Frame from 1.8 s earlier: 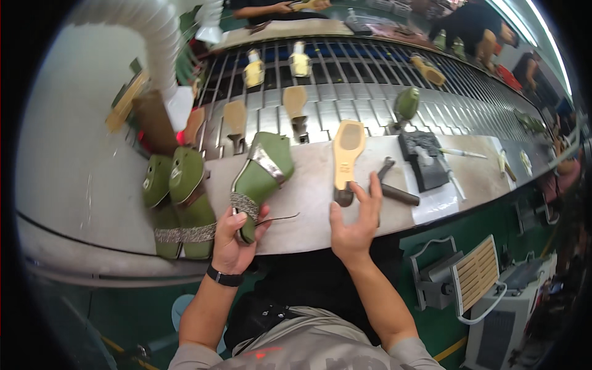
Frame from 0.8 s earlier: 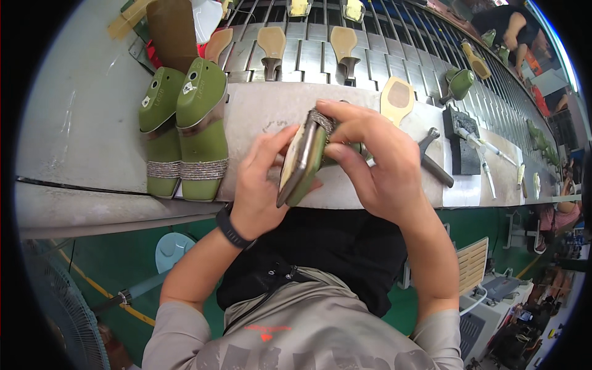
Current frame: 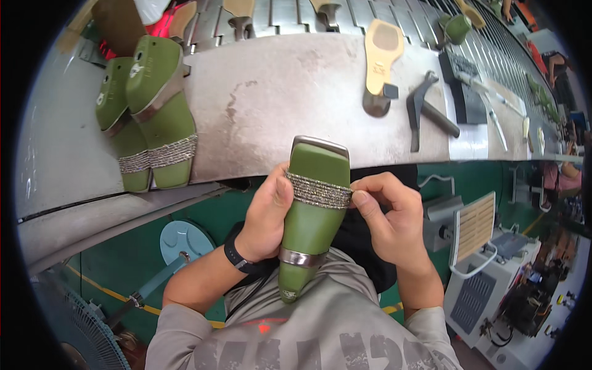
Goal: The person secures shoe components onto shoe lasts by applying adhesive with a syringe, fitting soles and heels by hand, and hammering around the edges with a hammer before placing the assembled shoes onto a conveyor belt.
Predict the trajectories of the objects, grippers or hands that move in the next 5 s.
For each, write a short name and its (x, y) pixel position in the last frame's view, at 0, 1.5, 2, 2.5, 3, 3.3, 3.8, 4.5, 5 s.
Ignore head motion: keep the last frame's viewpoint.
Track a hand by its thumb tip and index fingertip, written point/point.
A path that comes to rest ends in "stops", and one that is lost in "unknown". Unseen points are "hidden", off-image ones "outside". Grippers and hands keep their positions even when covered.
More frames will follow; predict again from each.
green shoe last with rhinestone-strap sandal upper: (313, 215) (302, 219) (296, 203) (287, 203) (261, 101) (265, 77) (260, 64) (245, 89) (258, 80)
tan sole with metallic heel: (381, 67) (381, 67) (381, 67) (381, 67) (381, 67) (381, 67) (381, 67) (364, 74) (362, 192)
left hand: (283, 174)/(316, 166) (307, 205)/(293, 136) (311, 209)/(291, 131) (309, 220)/(283, 134) (289, 122)/(261, 4) (223, 16)/outside (195, 2)/outside (185, 20)/outside (186, 12)/outside
right hand: (354, 191)/(356, 189) (299, 269)/(307, 213) (293, 257)/(323, 202) (299, 258)/(325, 203) (301, 197)/(330, 117) (378, 68)/(393, 53) (355, 72)/(358, 95) (365, 92)/(373, 91) (374, 210)/(363, 191)

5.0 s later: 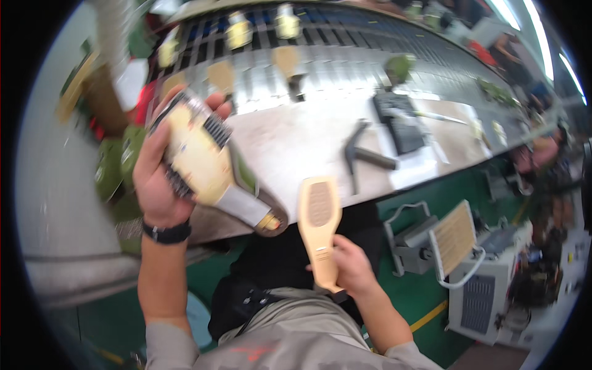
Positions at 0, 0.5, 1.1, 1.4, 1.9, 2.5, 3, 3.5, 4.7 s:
green shoe last with rhinestone-strap sandal upper: (215, 166) (235, 189) (227, 183) (233, 188) (247, 194) (267, 184) (277, 176) (328, 198) (294, 196)
tan sole with metallic heel: (321, 236) (289, 219) (294, 228) (294, 232) (308, 227) (333, 187) (346, 172) (383, 232) (366, 211)
left hand: (159, 121)/(185, 88) (222, 151)/(237, 101) (221, 258)/(281, 138) (257, 267)/(287, 150) (270, 219)/(296, 142) (246, 96)/(313, 91) (272, 84)/(320, 78) (288, 159)/(330, 126) (261, 186)/(281, 171)
right hand: (331, 249)/(321, 235) (300, 238)/(279, 230) (280, 234)/(263, 242) (282, 242)/(263, 245) (295, 232)/(273, 233) (325, 165)/(300, 170) (340, 141)/(307, 151) (403, 199)/(349, 169) (356, 191)/(314, 183)

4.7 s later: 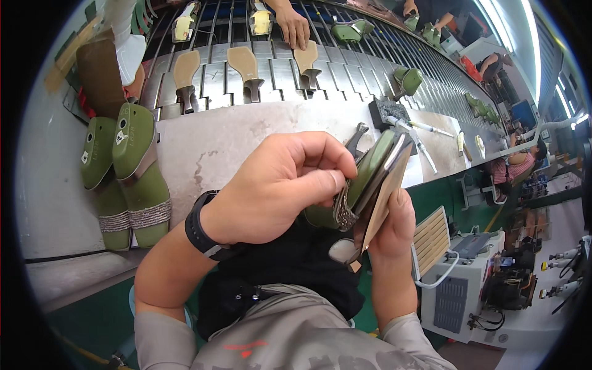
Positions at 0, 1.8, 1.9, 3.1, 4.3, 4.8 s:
green shoe last with rhinestone-strap sandal upper: (356, 190) (310, 176) (308, 175) (288, 180) (262, 194) (244, 202)
tan sole with metallic heel: (382, 208) (348, 194) (347, 192) (332, 192) (251, 239) (225, 250)
left hand: (341, 178)/(354, 166) (300, 196)/(310, 107) (296, 195)/(308, 105) (314, 97)/(333, 82) (214, 214)/(247, 153) (205, 188)/(207, 171)
right hand: (404, 189)/(363, 180) (369, 188)/(333, 176) (368, 188)/(332, 177) (351, 174)/(320, 168) (266, 242)/(284, 250) (236, 251)/(256, 252)

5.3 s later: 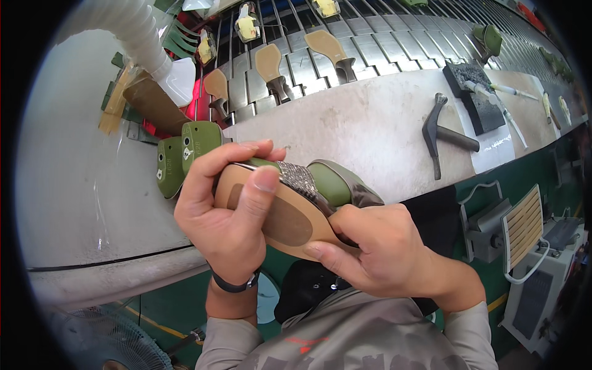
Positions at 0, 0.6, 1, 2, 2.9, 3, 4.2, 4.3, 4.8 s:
green shoe last with rhinestone-strap sandal upper: (310, 183) (338, 163) (350, 155) (353, 168) (339, 179) (344, 181) (339, 188) (337, 190) (336, 185)
tan sole with metallic heel: (289, 222) (362, 141) (381, 139) (381, 148) (356, 174) (361, 176) (358, 187) (356, 188) (347, 185)
left hand: (270, 170)/(249, 142) (321, 46)/(334, 26) (352, 35)/(365, 22) (376, 60)/(383, 38) (301, 83)/(332, 99) (321, 81)/(347, 105) (322, 99)/(368, 125) (322, 100)/(368, 126) (319, 98)/(342, 105)
right hand: (316, 239)/(342, 237) (379, 152)/(369, 165) (400, 139)/(377, 146) (382, 162)/(370, 182) (393, 207)/(396, 187) (389, 189)/(398, 155) (374, 169)/(359, 139) (372, 169)/(358, 141) (380, 119)/(380, 113)

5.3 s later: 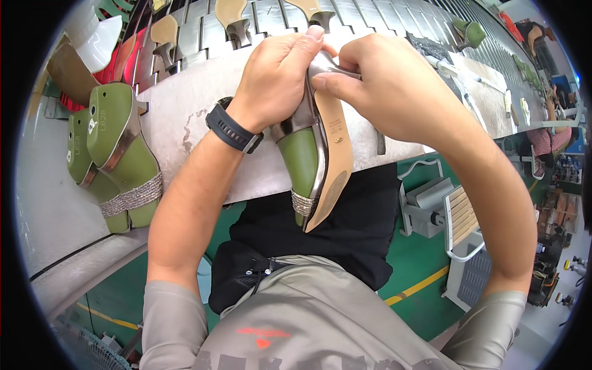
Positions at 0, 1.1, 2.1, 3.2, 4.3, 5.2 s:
green shoe last with rhinestone-strap sandal upper: (301, 148) (308, 149) (304, 147) (247, 147) (264, 123) (278, 114)
tan sole with metallic heel: (333, 139) (340, 138) (337, 136) (254, 180) (275, 160) (299, 128)
left hand: (317, 28)/(335, 54) (343, 39)/(336, 57) (337, 48)/(328, 54) (269, 199)/(237, 150) (285, 205)/(252, 136) (280, 141)/(265, 105)
right hand: (328, 82)/(357, 82) (321, 110)/(322, 86) (315, 120)/(321, 99) (269, 174)/(255, 129) (287, 149)/(275, 90) (327, 110)/(332, 62)

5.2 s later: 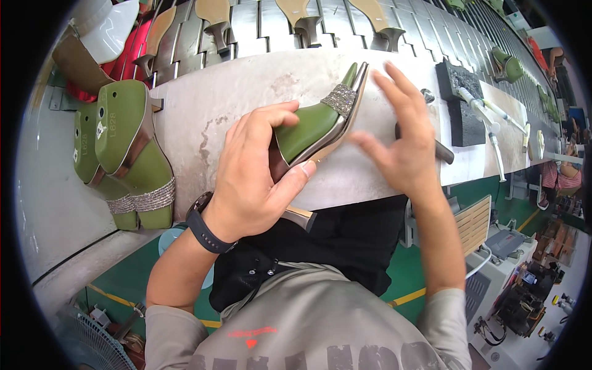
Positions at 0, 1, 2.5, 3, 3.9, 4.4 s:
green shoe last with rhinestone-strap sandal upper: (305, 134) (326, 125) (322, 128) (297, 137) (309, 131) (314, 137)
tan sole with metallic heel: (326, 153) (344, 121) (339, 129) (304, 162) (324, 142) (333, 138)
dark cobbler's hammer: (435, 143) (401, 166) (382, 196) (342, 216) (429, 158) (410, 108)
left hand: (304, 162)/(293, 124) (328, 145)/(350, 63) (323, 157)/(327, 61) (292, 128)/(296, 99) (330, 149)/(318, 72) (321, 155)/(325, 76)
right hand: (355, 134)/(369, 85) (387, 147)/(371, 128) (341, 186)/(347, 148) (319, 203)/(326, 168) (400, 158)/(411, 121) (374, 110)/(377, 89)

